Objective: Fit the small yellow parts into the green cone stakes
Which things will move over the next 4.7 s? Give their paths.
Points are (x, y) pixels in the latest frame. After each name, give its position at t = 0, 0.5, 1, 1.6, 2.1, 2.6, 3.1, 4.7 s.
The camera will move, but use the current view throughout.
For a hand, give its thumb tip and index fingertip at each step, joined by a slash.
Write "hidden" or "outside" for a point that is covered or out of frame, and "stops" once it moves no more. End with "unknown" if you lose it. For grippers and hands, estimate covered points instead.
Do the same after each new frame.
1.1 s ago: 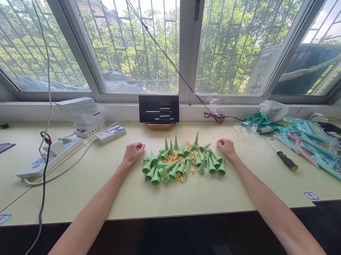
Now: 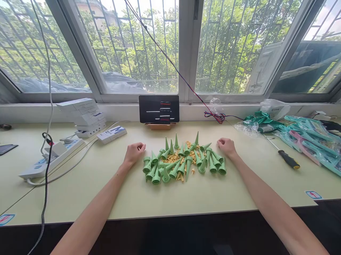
left hand: (146, 145)/(145, 150) (146, 145)/(145, 151) (146, 146)/(145, 151) (146, 142)/(145, 149) (145, 140)/(147, 150) (153, 156)/(156, 155) (169, 171)/(165, 174) (172, 168)/(169, 172)
right hand: (218, 142)/(217, 144) (218, 142)/(217, 144) (218, 142)/(217, 144) (218, 141)/(217, 143) (216, 133)/(214, 137) (205, 146)/(204, 151) (181, 178)/(186, 184) (177, 174)/(179, 178)

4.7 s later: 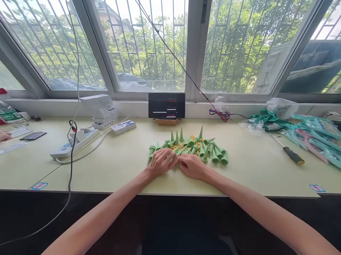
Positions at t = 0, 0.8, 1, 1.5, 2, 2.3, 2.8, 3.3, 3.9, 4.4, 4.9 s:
green cone stake: hidden (170, 164) (163, 164) (165, 163) (166, 153) (164, 143) (157, 134) (164, 135) stops
small yellow plastic part: hidden hidden hidden hidden hidden (181, 159) (170, 138) (170, 144) (170, 145) (172, 144) (169, 145)
left hand: (176, 156)/(173, 159) (166, 157)/(169, 161) (155, 153)/(160, 160) (162, 151)/(167, 159) (166, 144)/(170, 153) (163, 134)/(167, 142) (157, 129)/(160, 134) (166, 138)/(167, 137) stops
right hand: (181, 163)/(182, 166) (182, 163)/(181, 167) (182, 163)/(180, 166) (183, 162)/(181, 164) (183, 160)/(180, 161) (183, 159)/(180, 161) (171, 140)/(170, 142) (171, 147)/(168, 148) (173, 146)/(171, 150) (173, 143)/(174, 147) (171, 146)/(169, 147)

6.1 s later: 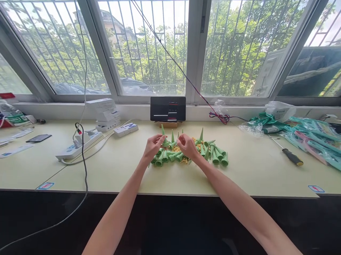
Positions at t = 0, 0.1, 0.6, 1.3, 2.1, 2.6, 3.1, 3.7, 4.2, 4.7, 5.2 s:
small yellow plastic part: (177, 140) (177, 140) (175, 140) (173, 141) stops
left hand: (167, 137)/(168, 137) (168, 138)/(170, 137) (171, 142)/(173, 137) (173, 145)/(169, 139) (173, 146)/(169, 139) (173, 146)/(169, 139) (173, 146)/(168, 140) (172, 145)/(167, 139) (172, 145)/(167, 138) (171, 142)/(169, 137) (170, 142)/(170, 140)
right hand: (177, 141)/(178, 142) (177, 141)/(178, 142) (176, 139)/(176, 139) (175, 139)/(173, 140) (174, 140)/(172, 141) (174, 140)/(172, 141) (174, 140)/(172, 142) (172, 142)/(172, 146) (171, 143)/(173, 141) (173, 141)/(174, 139) (172, 143)/(172, 141)

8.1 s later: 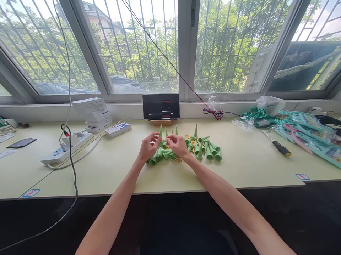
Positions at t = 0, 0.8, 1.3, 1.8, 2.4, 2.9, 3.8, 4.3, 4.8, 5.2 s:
left hand: (163, 139)/(161, 136) (164, 139)/(161, 136) (163, 139)/(161, 136) (164, 139)/(162, 137) (163, 139)/(162, 135) (163, 139)/(163, 135) (164, 142)/(165, 134) (167, 145)/(166, 135) stops

